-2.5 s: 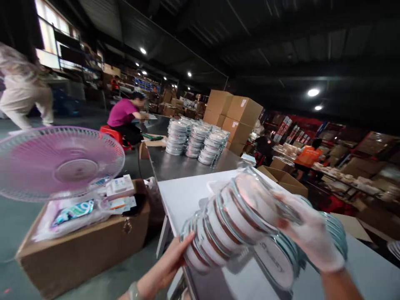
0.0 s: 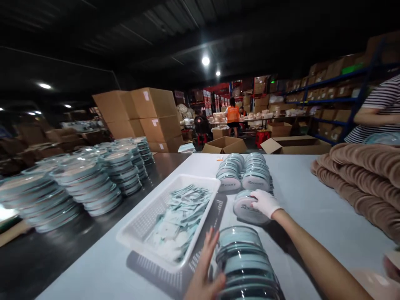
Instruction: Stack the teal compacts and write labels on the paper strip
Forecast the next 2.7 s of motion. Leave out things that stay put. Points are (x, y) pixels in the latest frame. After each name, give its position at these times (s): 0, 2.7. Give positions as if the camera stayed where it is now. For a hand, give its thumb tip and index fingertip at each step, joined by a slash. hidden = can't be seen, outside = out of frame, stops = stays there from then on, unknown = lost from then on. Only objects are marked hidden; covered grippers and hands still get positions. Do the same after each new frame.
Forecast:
teal and pink oval compact: (251, 209) (274, 202)
left hand: (226, 274)/(219, 236) (239, 204)/(236, 196)
right hand: (249, 203)/(248, 198) (277, 205)/(273, 195)

